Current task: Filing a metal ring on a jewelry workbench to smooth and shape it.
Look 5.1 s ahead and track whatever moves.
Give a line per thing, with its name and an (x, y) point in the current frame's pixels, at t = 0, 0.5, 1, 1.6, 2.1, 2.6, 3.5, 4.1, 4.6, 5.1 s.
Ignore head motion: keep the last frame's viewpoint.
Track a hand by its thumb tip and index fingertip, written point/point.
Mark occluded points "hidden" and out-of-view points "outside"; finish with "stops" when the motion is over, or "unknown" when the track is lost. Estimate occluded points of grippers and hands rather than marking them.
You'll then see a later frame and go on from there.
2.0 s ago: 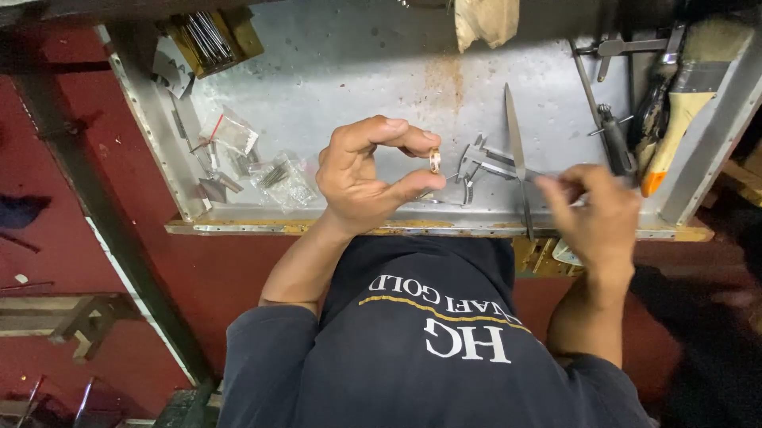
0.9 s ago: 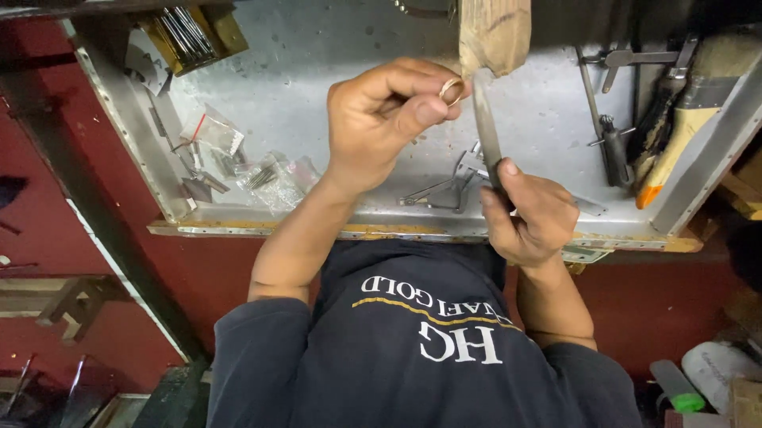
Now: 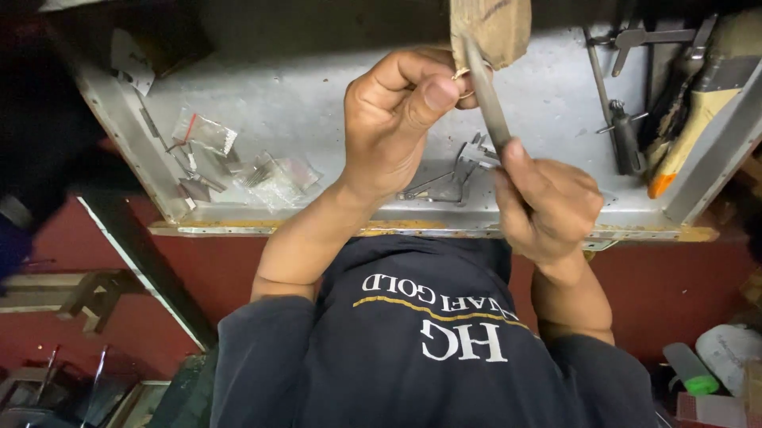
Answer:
gold metal ring: (463, 84) (457, 79) (448, 72) (449, 79) (448, 84) (450, 70) (473, 94) (468, 109) stops
metal hand file with dark handle: (495, 119) (479, 86) (504, 121) (485, 128) (484, 128) (485, 109) (501, 134) (489, 150) stops
left hand: (450, 86)/(450, 87) (446, 79)/(453, 84) (452, 93)/(442, 74) (453, 100)/(448, 80) (455, 102)/(444, 78) (456, 92)/(447, 68) (479, 114)/(471, 93) (468, 129)/(465, 109) stops
right hand: (507, 162)/(513, 146) (495, 139)/(501, 123) (513, 169)/(523, 153) (492, 169)/(507, 154) (489, 164)/(500, 136) (485, 156)/(494, 128) (500, 170)/(513, 145) (492, 180)/(505, 170) stops

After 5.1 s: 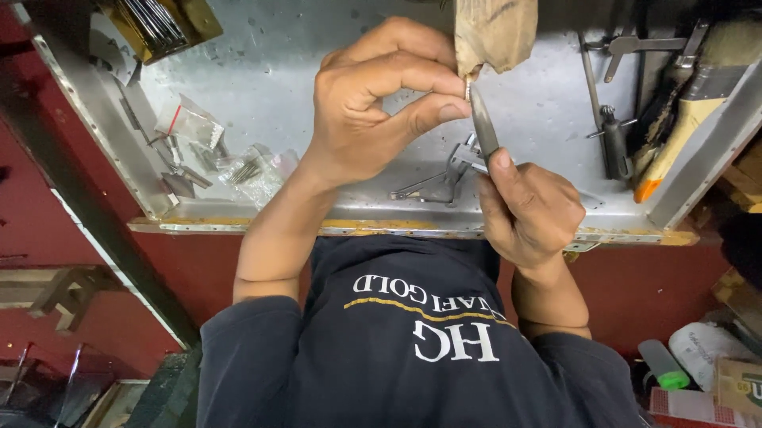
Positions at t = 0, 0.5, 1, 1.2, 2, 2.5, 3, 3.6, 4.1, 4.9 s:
metal hand file with dark handle: (486, 134) (498, 130) (485, 132) (483, 120) (485, 140) (494, 116) (486, 122) (485, 130) (495, 123) (498, 122)
right hand: (486, 167)/(502, 158) (492, 171)/(512, 155) (483, 168)/(498, 153) (480, 163)/(497, 143) (483, 179)/(500, 164) (483, 167)/(507, 142) (481, 165)/(500, 147) (482, 172)/(501, 156) (483, 168)/(507, 147) (487, 166)/(511, 145)

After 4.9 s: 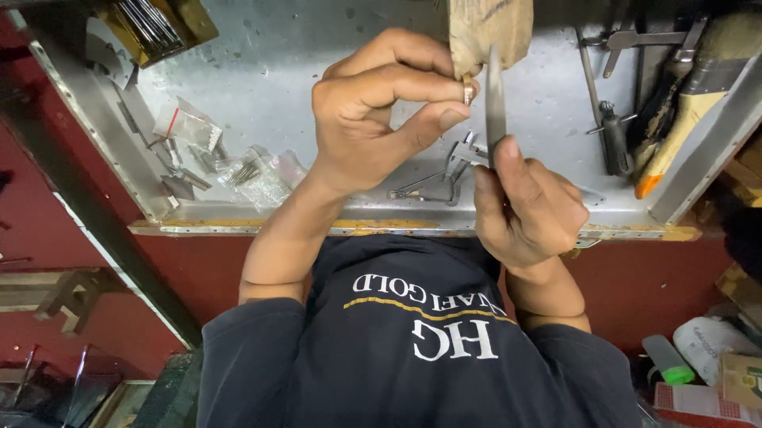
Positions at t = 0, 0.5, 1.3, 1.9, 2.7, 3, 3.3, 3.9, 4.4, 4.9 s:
metal hand file with dark handle: (497, 119) (483, 124) (482, 114) (485, 125) (482, 121) (481, 83) (488, 118) (510, 94) (484, 127) (503, 98)
right hand: (485, 163)/(509, 142) (478, 167)/(496, 148) (479, 155)/(496, 139) (479, 171)/(501, 151) (476, 167)/(498, 147) (471, 140)/(497, 114) (478, 167)/(504, 144) (489, 149)/(523, 122) (480, 168)/(499, 151) (485, 153)/(515, 130)

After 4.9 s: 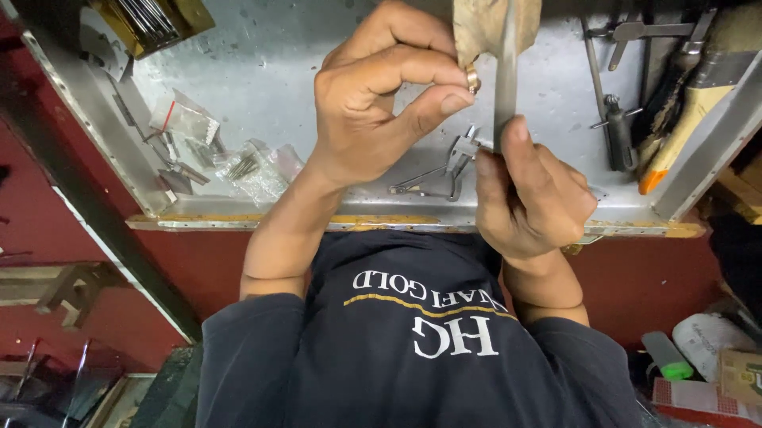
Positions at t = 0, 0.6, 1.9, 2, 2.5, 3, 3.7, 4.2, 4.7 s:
metal hand file with dark handle: (506, 93) (499, 93) (483, 103) (483, 85) (487, 114) (488, 113) (496, 115) (480, 121) (490, 107)
right hand: (487, 149)/(518, 125) (483, 147)/(512, 123) (479, 147)/(499, 130) (476, 138)/(501, 117) (479, 162)/(501, 139) (483, 159)/(505, 140) (482, 163)/(514, 140) (478, 163)/(499, 144) (483, 155)/(509, 135)

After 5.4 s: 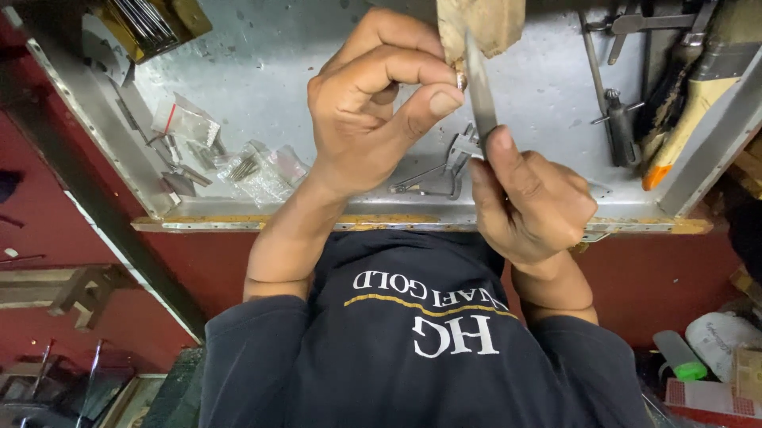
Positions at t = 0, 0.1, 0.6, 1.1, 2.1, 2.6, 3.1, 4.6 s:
metal hand file with dark handle: (482, 106) (480, 113) (485, 101) (484, 77) (529, 126) (480, 116) (481, 107) (486, 118)
right hand: (479, 154)/(502, 133) (478, 157)/(499, 138) (480, 150)/(505, 130) (474, 132)/(502, 105) (506, 169)/(541, 144) (472, 165)/(497, 140) (478, 151)/(499, 136) (481, 164)/(504, 144)

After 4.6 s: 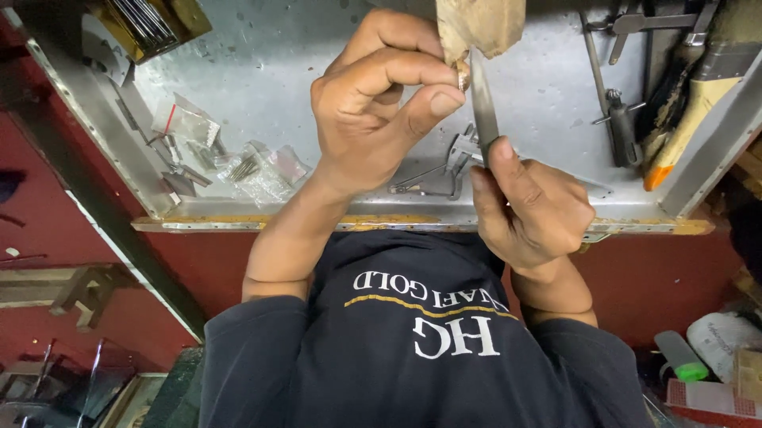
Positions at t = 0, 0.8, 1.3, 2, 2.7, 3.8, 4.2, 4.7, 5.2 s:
metal hand file with dark handle: (486, 119) (478, 125) (490, 106) (480, 114) (485, 113) (486, 115) (480, 118) (482, 114) (487, 86)
right hand: (481, 165)/(504, 145) (475, 164)/(497, 149) (479, 157)/(506, 134) (472, 159)/(498, 141) (479, 163)/(505, 140) (477, 162)/(503, 141) (476, 160)/(499, 145) (476, 160)/(500, 139) (475, 138)/(504, 115)

